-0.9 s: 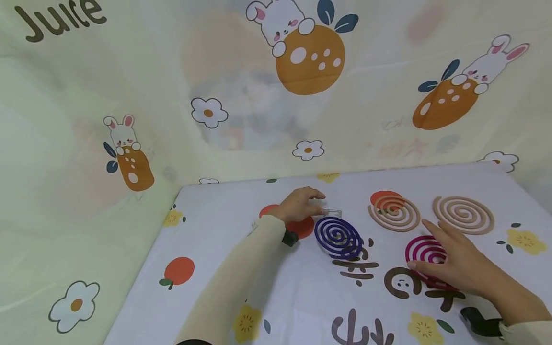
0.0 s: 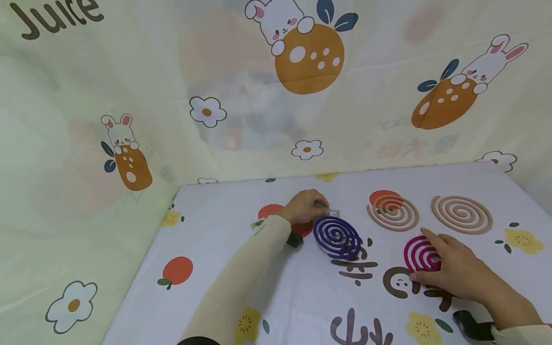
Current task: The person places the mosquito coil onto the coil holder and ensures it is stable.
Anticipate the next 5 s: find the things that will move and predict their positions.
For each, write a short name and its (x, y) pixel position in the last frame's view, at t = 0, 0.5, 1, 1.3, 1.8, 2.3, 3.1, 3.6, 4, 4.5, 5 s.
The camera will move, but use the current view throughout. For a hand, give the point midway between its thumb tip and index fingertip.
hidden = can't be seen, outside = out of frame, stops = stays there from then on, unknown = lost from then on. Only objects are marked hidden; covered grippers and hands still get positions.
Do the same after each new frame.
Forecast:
magenta mosquito coil: (430, 260) (425, 260) (419, 262) (413, 267) (401, 275) (391, 282) (386, 295) (387, 299) (389, 302) (390, 306) (392, 310)
small silver metal coil holder: (332, 213) (316, 215) (305, 230) (303, 243) (307, 262) (319, 284) (335, 304) (332, 303) (334, 304) stops
left hand: (335, 210) (321, 215) (309, 229) (306, 242) (310, 259) (322, 280) (336, 297) (327, 297) (328, 305) (331, 312) (331, 315)
right hand: (421, 249) (417, 251) (410, 253) (406, 257) (393, 266) (383, 273) (379, 281) (382, 280) (383, 276) (386, 280) (394, 283)

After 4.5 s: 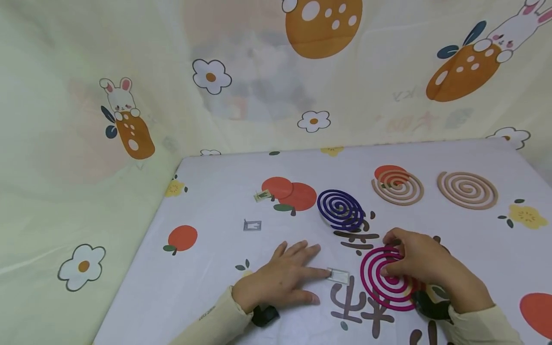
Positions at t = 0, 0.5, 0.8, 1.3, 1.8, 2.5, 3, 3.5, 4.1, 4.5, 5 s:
magenta mosquito coil: (391, 278) (393, 282) (392, 279) (386, 279) (371, 272) (363, 270) (353, 268) (350, 266) (348, 269) (346, 270) (344, 272)
right hand: (388, 254) (396, 256) (396, 252) (392, 251) (380, 247) (373, 246) (365, 245) (362, 246) (359, 248) (355, 250) (352, 250)

